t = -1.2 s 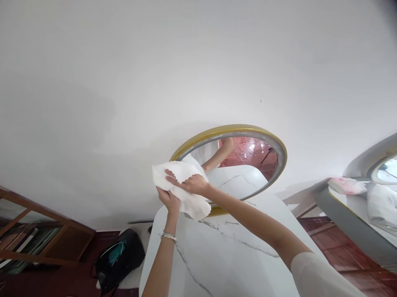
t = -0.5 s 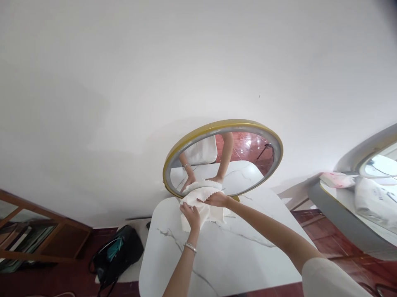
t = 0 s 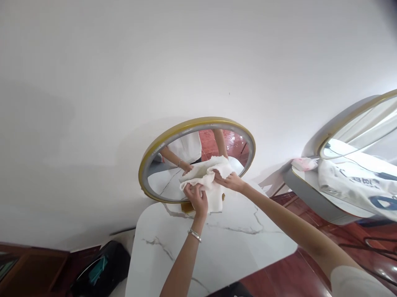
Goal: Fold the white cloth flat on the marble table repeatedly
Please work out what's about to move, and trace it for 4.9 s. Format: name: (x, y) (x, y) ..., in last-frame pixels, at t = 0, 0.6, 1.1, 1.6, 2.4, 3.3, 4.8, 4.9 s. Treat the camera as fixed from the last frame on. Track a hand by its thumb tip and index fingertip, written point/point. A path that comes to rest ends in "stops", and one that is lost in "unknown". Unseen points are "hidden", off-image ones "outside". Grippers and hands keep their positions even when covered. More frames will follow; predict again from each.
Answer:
white cloth: (206, 183) (238, 169) (279, 223) (256, 221) (256, 209) (256, 216) (251, 210) (252, 211)
left hand: (199, 189)/(202, 185) (222, 173)/(228, 170) (255, 223)/(263, 223) (247, 210)/(242, 199) (228, 196)/(225, 194) (242, 203)/(236, 192) (240, 190)/(233, 184) (241, 192)/(235, 183)
right hand: (221, 179)/(211, 179) (253, 162)/(245, 159) (289, 222)/(287, 219) (258, 206)/(255, 199) (261, 183)/(261, 185) (255, 196)/(254, 188) (243, 187)/(241, 179) (244, 189)/(242, 180)

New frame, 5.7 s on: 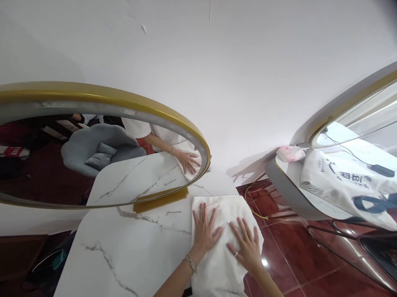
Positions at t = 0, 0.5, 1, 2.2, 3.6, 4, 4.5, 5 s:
white cloth: (225, 244) (219, 215) (217, 227) (168, 243) (114, 259) (113, 232) (113, 227) (103, 263)
left hand: (220, 229)/(217, 210) (218, 227)/(212, 207) (221, 268)/(212, 234) (162, 276)/(158, 250) (98, 272)/(100, 255) (99, 235)/(100, 222) (99, 226)/(100, 215) (89, 288)/(90, 271)
right hand: (228, 242)/(230, 223) (219, 209)/(220, 196) (218, 225)/(220, 210) (169, 236)/(175, 220) (123, 251)/(120, 240) (123, 220)/(118, 212) (119, 214)/(119, 205) (115, 264)/(101, 258)

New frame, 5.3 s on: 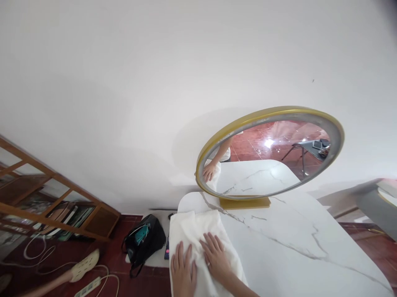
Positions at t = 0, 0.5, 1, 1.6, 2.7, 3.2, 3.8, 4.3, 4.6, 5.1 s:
white cloth: (200, 249) (202, 220) (202, 218) (203, 253) (203, 257) (208, 249) (233, 153) (242, 154) (244, 153) (240, 147)
left hand: (190, 262)/(191, 247) (192, 211)/(191, 204) (194, 204)/(192, 197) (192, 256)/(190, 242) (174, 241)/(162, 239) (177, 238)/(181, 234) (208, 144)/(203, 138) (212, 147)/(208, 136) stops
right hand: (211, 253)/(199, 241) (208, 216)/(203, 205) (207, 208)/(205, 199) (212, 256)/(204, 242) (217, 232)/(215, 217) (225, 229)/(215, 225) (260, 134)/(255, 141) (263, 136)/(257, 135) (291, 129)/(270, 132) (235, 145)/(236, 131)

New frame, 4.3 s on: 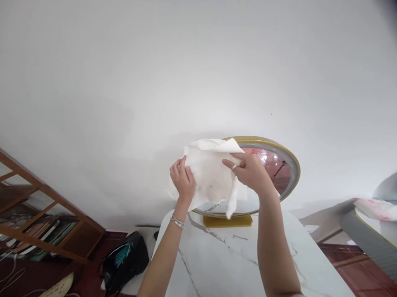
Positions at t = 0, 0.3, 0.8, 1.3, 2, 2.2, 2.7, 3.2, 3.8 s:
white cloth: (211, 175) (211, 175) (211, 168) (227, 162) (250, 161) (231, 164) (255, 165) (256, 192) (246, 216)
left hand: (187, 168)/(185, 157) (188, 168)/(186, 158) (189, 167)/(185, 157) (214, 152)/(213, 146) (255, 152)/(261, 148) (219, 153)/(221, 150) (251, 157)/(253, 156) (255, 192)/(260, 190) (241, 215)/(246, 216)
right hand: (223, 162)/(223, 159) (238, 159)/(229, 158) (207, 166)/(207, 154) (233, 158)/(238, 148) (276, 159)/(274, 152) (245, 159)/(239, 156) (273, 162)/(269, 164) (271, 195)/(270, 200) (260, 217)/(257, 221)

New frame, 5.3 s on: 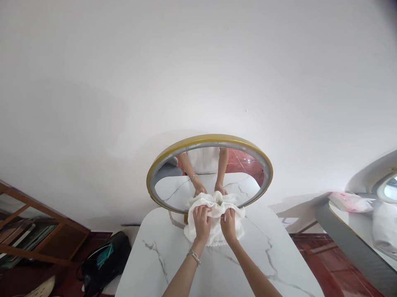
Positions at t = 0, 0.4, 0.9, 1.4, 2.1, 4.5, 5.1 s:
white cloth: (215, 218) (214, 213) (208, 171) (203, 214) (193, 206) (287, 248) (265, 254)
left hand: (206, 215)/(211, 213) (204, 209)/(209, 208) (190, 162)/(192, 159) (191, 207)/(194, 205) (182, 206)/(184, 200) (255, 254)/(269, 243) (250, 238)/(249, 222)
right hand: (225, 214)/(221, 210) (226, 208)/(224, 210) (223, 158)/(219, 162) (215, 204)/(213, 209) (204, 202)/(203, 208) (292, 264)/(284, 252) (267, 237)/(264, 223)

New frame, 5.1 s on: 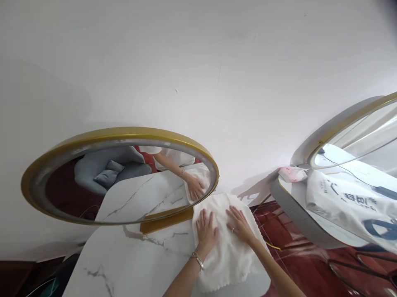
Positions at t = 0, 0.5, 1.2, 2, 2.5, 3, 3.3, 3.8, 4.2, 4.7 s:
white cloth: (226, 241) (223, 225) (225, 244) (227, 240) (222, 232) (212, 246) (187, 255) (145, 274) (180, 263) (181, 255)
left hand: (213, 229)/(212, 213) (213, 207)/(209, 198) (218, 233)/(216, 217) (227, 276)/(225, 251) (223, 258)/(218, 241) (207, 277)/(204, 259) (180, 279)/(178, 263) (139, 291)/(136, 279) (176, 279)/(173, 263) (172, 262)/(171, 245)
right hand: (229, 223)/(226, 210) (218, 204)/(217, 193) (226, 229)/(224, 217) (236, 254)/(234, 240) (233, 235)/(229, 225) (216, 259)/(217, 242) (192, 261)/(193, 244) (154, 274)/(151, 258) (188, 273)/(185, 256) (185, 249)/(191, 231)

